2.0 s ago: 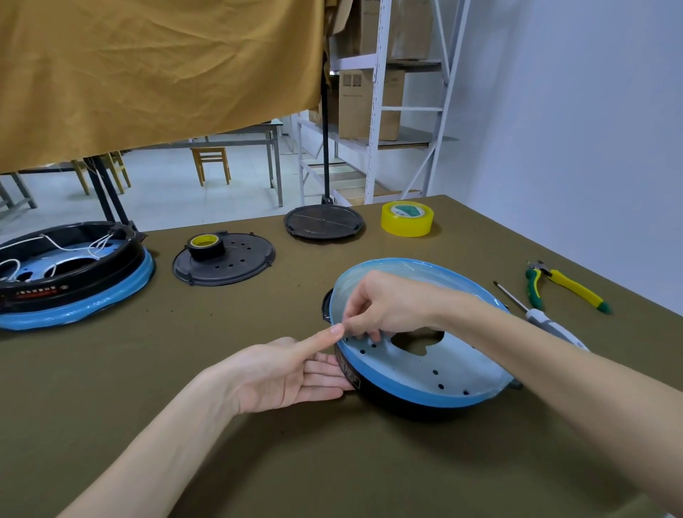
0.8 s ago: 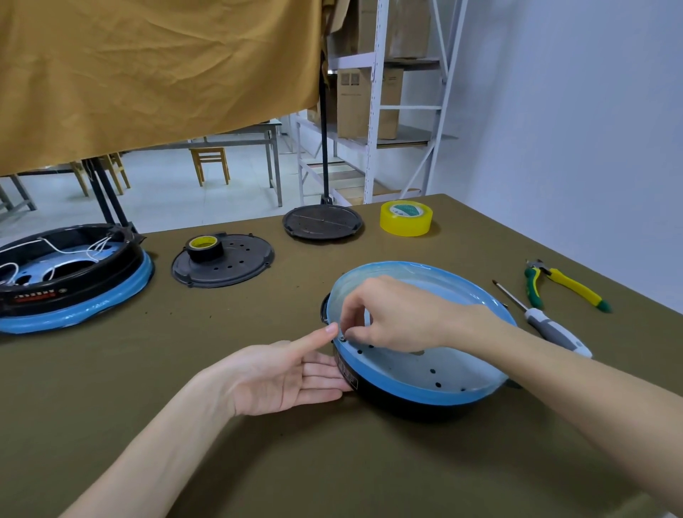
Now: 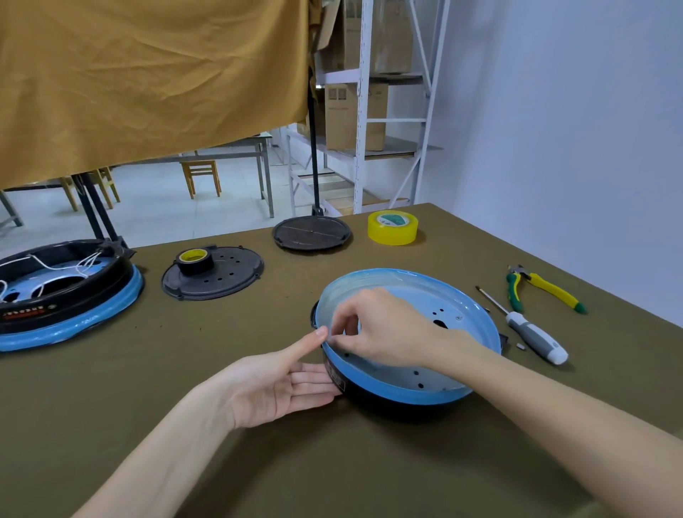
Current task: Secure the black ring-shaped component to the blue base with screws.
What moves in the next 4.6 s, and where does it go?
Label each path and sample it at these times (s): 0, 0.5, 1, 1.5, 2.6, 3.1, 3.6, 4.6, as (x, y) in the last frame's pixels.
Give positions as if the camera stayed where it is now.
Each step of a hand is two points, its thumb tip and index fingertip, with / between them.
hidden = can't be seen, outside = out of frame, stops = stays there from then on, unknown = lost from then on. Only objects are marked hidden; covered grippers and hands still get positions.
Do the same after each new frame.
gray and white screwdriver: (527, 330) (527, 330) (527, 317) (528, 304) (362, 254) (346, 257) (345, 248) (342, 261)
right hand: (329, 335)/(333, 340) (324, 334)/(328, 337) (464, 275)/(458, 275) (526, 305)/(537, 301) (355, 225)/(360, 224) (331, 233)/(346, 227) (328, 229)/(340, 200) (317, 235)/(333, 221)

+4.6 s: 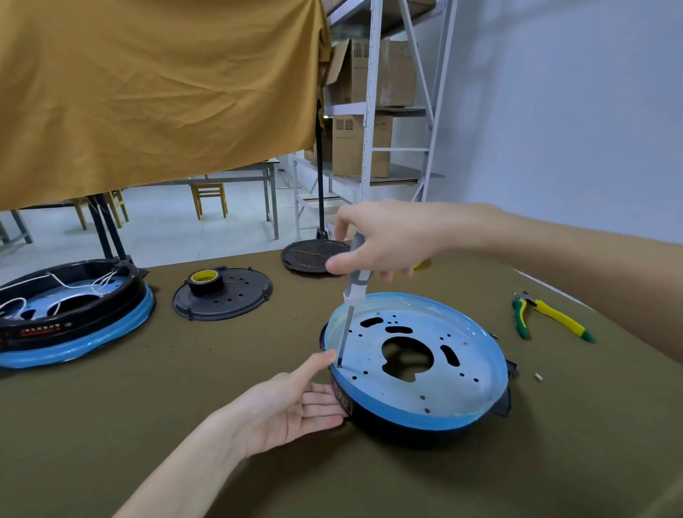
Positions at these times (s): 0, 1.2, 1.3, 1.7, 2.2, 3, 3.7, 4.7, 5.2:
right hand: (332, 260)/(346, 247) (335, 264)/(331, 237) (325, 252)/(343, 240) (336, 266)/(328, 238) (332, 267)/(328, 239) (339, 267)/(331, 243) (339, 270)/(332, 233) (332, 270)/(356, 253) (333, 267)/(357, 257)

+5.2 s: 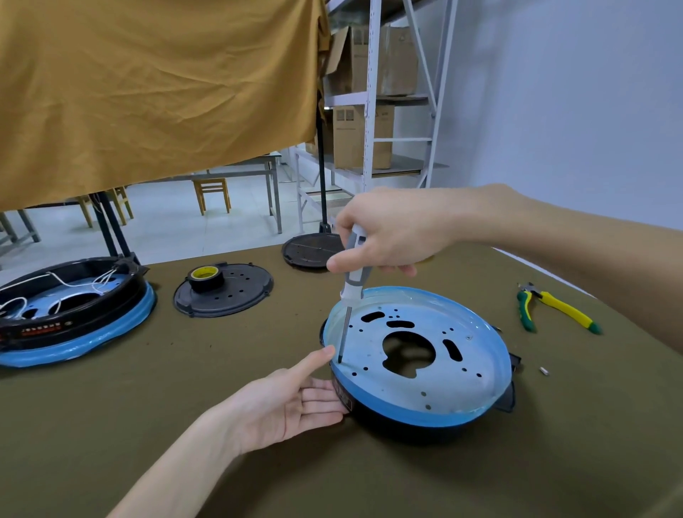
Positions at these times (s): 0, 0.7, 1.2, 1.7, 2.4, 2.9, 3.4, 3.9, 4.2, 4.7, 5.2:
blue round base with black ring: (416, 363) (417, 363) (418, 364) (419, 366) (412, 362) (382, 357) (382, 358) (393, 360) (389, 359) (378, 305) (386, 362)
gray and white screwdriver: (354, 283) (350, 282) (351, 282) (355, 290) (471, 257) (585, 367) (579, 363) (582, 369) stops
small metal sleeve nut: (543, 371) (543, 371) (543, 371) (543, 371) (543, 371) hidden hidden hidden (511, 355) (495, 305) (421, 255)
left hand: (339, 355)/(342, 391) (338, 355)/(342, 391) (344, 357)/(343, 392) (339, 355)/(343, 391) (345, 351)/(337, 375) (310, 345)/(317, 354) (305, 338)/(314, 350) (371, 388)/(360, 337) (385, 424)/(364, 413) (330, 279)/(334, 279) (318, 283)/(335, 303)
right hand: (329, 262)/(354, 251) (344, 275)/(351, 252) (343, 275)/(353, 252) (339, 276)/(357, 258) (442, 273)/(462, 261) (542, 367)/(560, 357) (543, 379)/(543, 372) (532, 363)/(538, 364) (512, 356)/(519, 364) (493, 309)/(496, 311) (424, 263)/(417, 254)

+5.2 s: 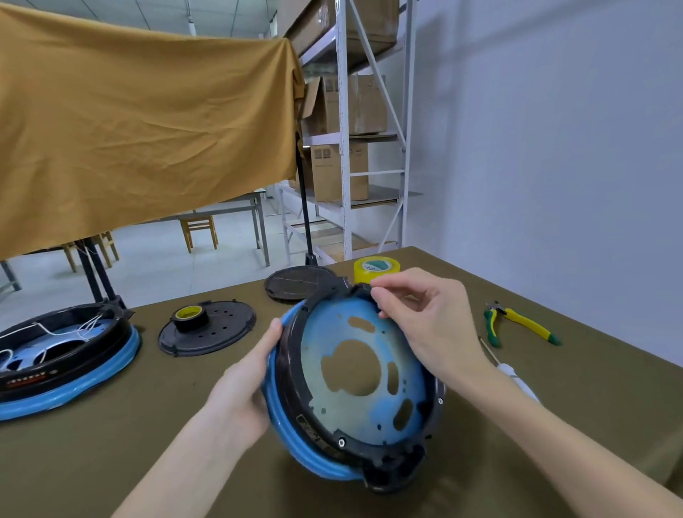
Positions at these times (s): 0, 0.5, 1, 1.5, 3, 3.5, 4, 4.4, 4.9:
blue round base with black ring: (352, 385) (364, 411) (371, 414) (373, 414) (365, 385) (355, 370) (342, 362) (368, 388) (356, 385)
small metal sleeve nut: (371, 286) (308, 320) (303, 331) (307, 337) hidden hidden hidden hidden hidden
left hand: (287, 317)/(305, 333) (297, 343)/(320, 359) (302, 352)/(322, 368) (303, 355)/(324, 375) (311, 407)/(318, 349) (332, 419)/(311, 349) (263, 315)/(292, 351) (295, 353)/(298, 409) (295, 360)/(298, 373)
right hand: (378, 292)/(371, 286) (314, 322)/(311, 321) (312, 332)/(307, 330) (319, 338)/(308, 335) (373, 393)/(375, 398) (351, 356)/(376, 350) (366, 309)/(370, 272) (387, 330)/(384, 314) (454, 368)/(453, 370)

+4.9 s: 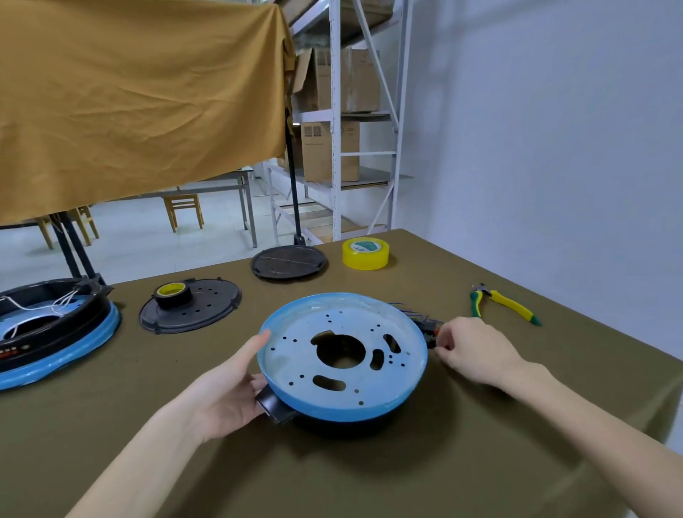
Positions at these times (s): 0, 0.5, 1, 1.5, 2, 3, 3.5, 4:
thin metal screw: hidden hidden (428, 345) (349, 299) (276, 333) (275, 345) (275, 349) hidden
left hand: (280, 337)/(284, 350) (277, 337)/(287, 351) (277, 340)/(290, 353) (277, 338)/(293, 367) (275, 333)/(296, 369) stops
right hand: (440, 346)/(438, 349) (443, 332)/(441, 341) (429, 344)/(433, 351) (351, 287)/(349, 293) (283, 328)/(280, 331) (281, 336)/(279, 343) (279, 344)/(274, 345) (276, 342)/(277, 346)

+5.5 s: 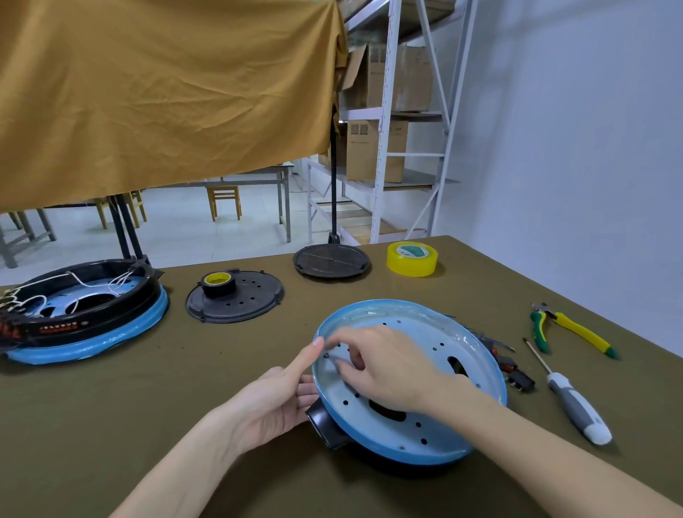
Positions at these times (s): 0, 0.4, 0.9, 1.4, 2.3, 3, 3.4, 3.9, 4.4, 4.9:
gray and white screwdriver: (570, 396) (570, 396) (570, 396) (558, 370) (398, 285) (366, 275) (362, 275) (347, 277) (343, 282) (342, 284)
right hand: (334, 355)/(322, 348) (316, 346)/(329, 344) (362, 331)/(367, 335) (565, 397)/(562, 376) (389, 256)/(395, 260) (360, 248)/(368, 252) (355, 249)/(361, 249) (330, 256)/(349, 215) (332, 248)/(346, 241) (314, 245)/(332, 233)

